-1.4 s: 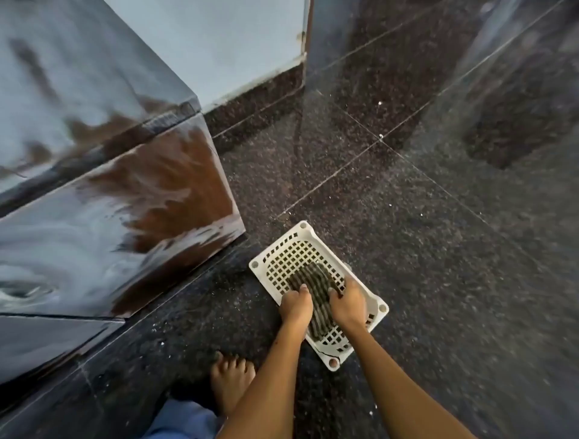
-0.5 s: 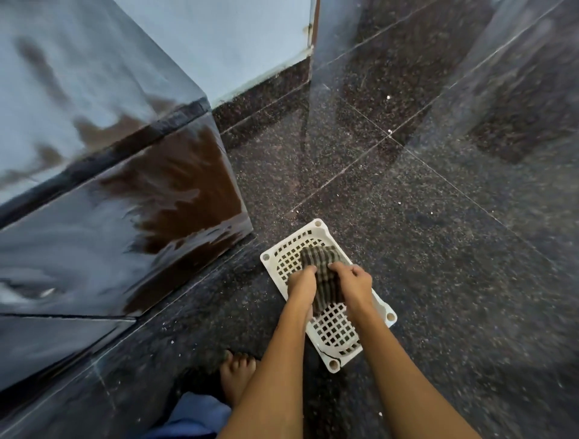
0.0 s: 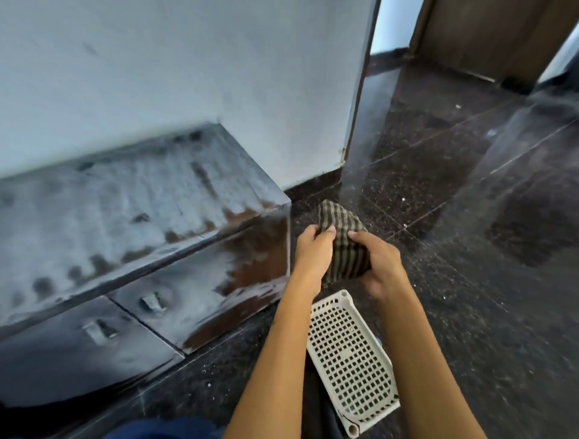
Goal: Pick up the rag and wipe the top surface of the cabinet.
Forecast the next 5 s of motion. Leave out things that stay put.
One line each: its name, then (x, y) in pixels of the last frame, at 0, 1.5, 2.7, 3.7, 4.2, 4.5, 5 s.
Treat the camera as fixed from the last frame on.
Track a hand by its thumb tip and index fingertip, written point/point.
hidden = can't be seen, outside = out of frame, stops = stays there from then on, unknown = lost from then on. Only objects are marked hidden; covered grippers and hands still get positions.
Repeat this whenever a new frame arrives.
dark green striped rag: (342, 243) outside outside outside outside outside outside
left hand: (332, 226)/(338, 230) outside outside outside outside outside outside
right hand: (346, 234)/(345, 234) outside outside outside outside outside outside

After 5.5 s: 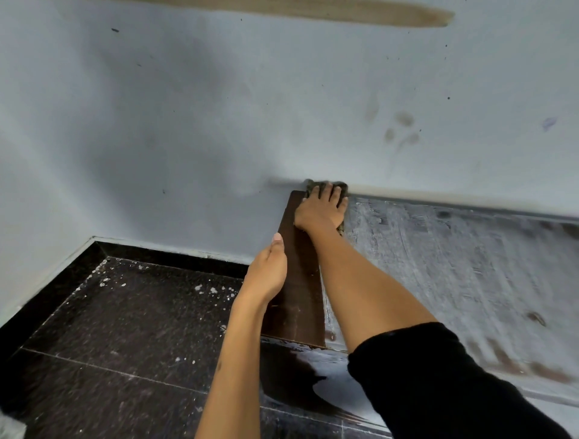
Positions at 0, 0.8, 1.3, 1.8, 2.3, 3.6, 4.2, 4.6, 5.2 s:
dark green striped rag: (326, 191) (320, 205) (321, 203) (318, 222) (316, 251) (321, 290) (349, 296) (348, 295) (376, 297)
left hand: (276, 232)/(274, 239) (287, 231)/(285, 235) (289, 248)/(276, 240) (280, 277)/(267, 254) (278, 283)/(265, 265) (303, 277)/(298, 258) (329, 282)/(317, 263) (333, 287)/(320, 266) (340, 276)/(321, 259)
right hand: (307, 199)/(322, 182) (304, 213)/(315, 196) (305, 211)/(316, 194) (301, 233)/(312, 213) (298, 267)/(309, 241) (279, 321)/(291, 275) (302, 330)/(322, 280) (298, 331)/(318, 280) (353, 315)/(358, 282)

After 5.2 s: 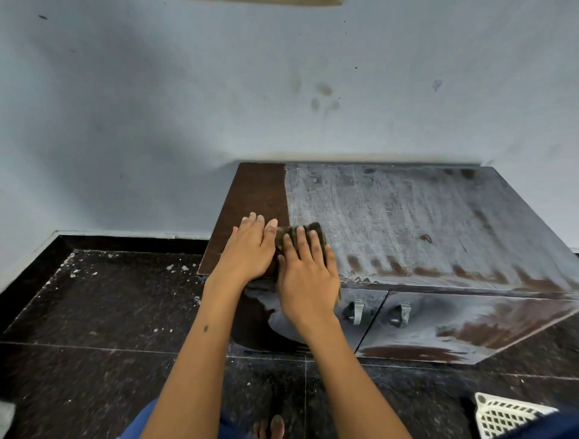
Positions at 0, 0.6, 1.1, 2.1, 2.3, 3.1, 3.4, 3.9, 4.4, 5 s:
dark green striped rag: (301, 235) (299, 221) (298, 213) (294, 164) (290, 163) (310, 163) (291, 162) (308, 175) (307, 173) (311, 189)
left hand: (272, 223)/(261, 214) (264, 230)/(255, 210) (265, 225)/(258, 206) (271, 216)/(261, 196) (274, 216)/(264, 196) (290, 217)/(280, 198) (292, 215)/(282, 195) (290, 215)/(279, 196) (288, 220)/(278, 199) (287, 228)/(278, 205)
right hand: (283, 251)/(288, 227) (281, 234)/(291, 213) (280, 224)/(290, 206) (277, 170)/(285, 155) (273, 169)/(277, 155) (298, 167)/(304, 153) (277, 168)/(280, 156) (295, 182)/(303, 168) (295, 182)/(301, 168) (297, 198)/(304, 183)

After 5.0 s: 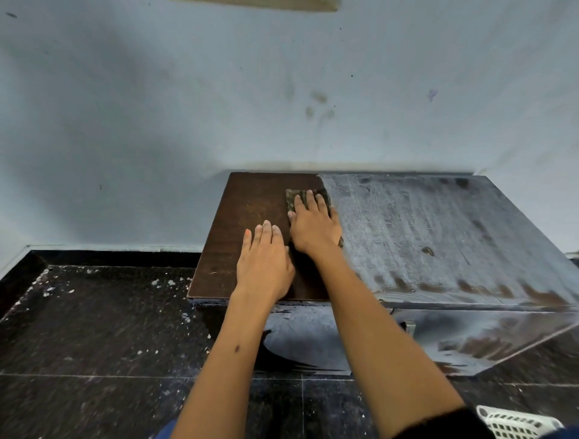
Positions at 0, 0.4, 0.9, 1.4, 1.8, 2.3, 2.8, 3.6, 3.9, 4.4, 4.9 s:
dark green striped rag: (307, 200) (307, 210) (311, 230) (320, 251) (300, 259) (307, 264) (341, 266) (337, 205) (347, 224) (336, 203) (328, 190)
left hand: (284, 243)/(273, 218) (287, 257)/(273, 232) (281, 255)/(267, 232) (282, 255)/(268, 231) (266, 246)/(251, 227) (279, 250)/(265, 230) (302, 250)/(287, 229) (317, 237)/(303, 216) (314, 237)/(300, 218) (306, 231)/(294, 214) (305, 234)/(294, 219)
right hand: (293, 210)/(299, 193) (292, 222)/(299, 204) (296, 243)/(303, 222) (304, 267)/(310, 243) (284, 281)/(282, 251) (284, 297)/(281, 257) (327, 288)/(322, 257) (325, 216)/(325, 201) (335, 239)/(336, 220) (325, 216)/(326, 200) (315, 199)/(318, 185)

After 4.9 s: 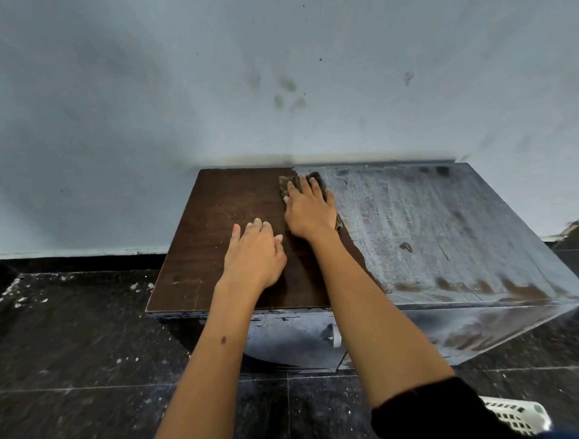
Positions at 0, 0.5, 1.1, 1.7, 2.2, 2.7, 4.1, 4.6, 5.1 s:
dark green striped rag: (302, 185) (302, 185) (300, 174) (315, 165) (317, 165) (323, 166) (330, 213) (341, 237) (349, 254)
left hand: (276, 234)/(266, 218) (279, 231)/(270, 215) (282, 227)/(273, 211) (284, 223)/(274, 208) (290, 224)/(279, 208) (297, 222)/(286, 207) (299, 235)/(286, 215) (308, 247)/(292, 225) (309, 255)/(293, 230)
right hand: (288, 196)/(292, 180) (288, 197)/(293, 178) (288, 183)/(291, 166) (299, 173)/(304, 156) (306, 169)/(310, 157) (307, 175)/(314, 158) (319, 226)/(319, 206) (329, 253)/(329, 230) (337, 278)/(335, 250)

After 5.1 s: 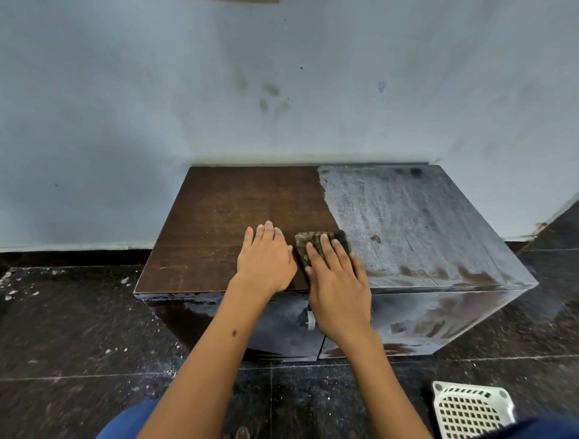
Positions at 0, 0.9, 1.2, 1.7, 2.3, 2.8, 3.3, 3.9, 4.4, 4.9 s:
dark green striped rag: (322, 243) (307, 241) (349, 244) (333, 204) (336, 201) (334, 195) (326, 182) (327, 175) (333, 167) (341, 166)
left hand: (287, 245)/(273, 223) (288, 230)/(278, 211) (294, 234)/(283, 219) (307, 237)/(294, 216) (310, 238)/(297, 214) stops
right hand: (311, 265)/(310, 240) (287, 272)/(286, 243) (342, 262)/(338, 240) (324, 217)/(322, 200) (327, 214)/(327, 196) (324, 206)/(323, 190) (319, 191)/(318, 176) (319, 182)/(318, 169) (328, 180)/(325, 161) (342, 176)/(336, 168)

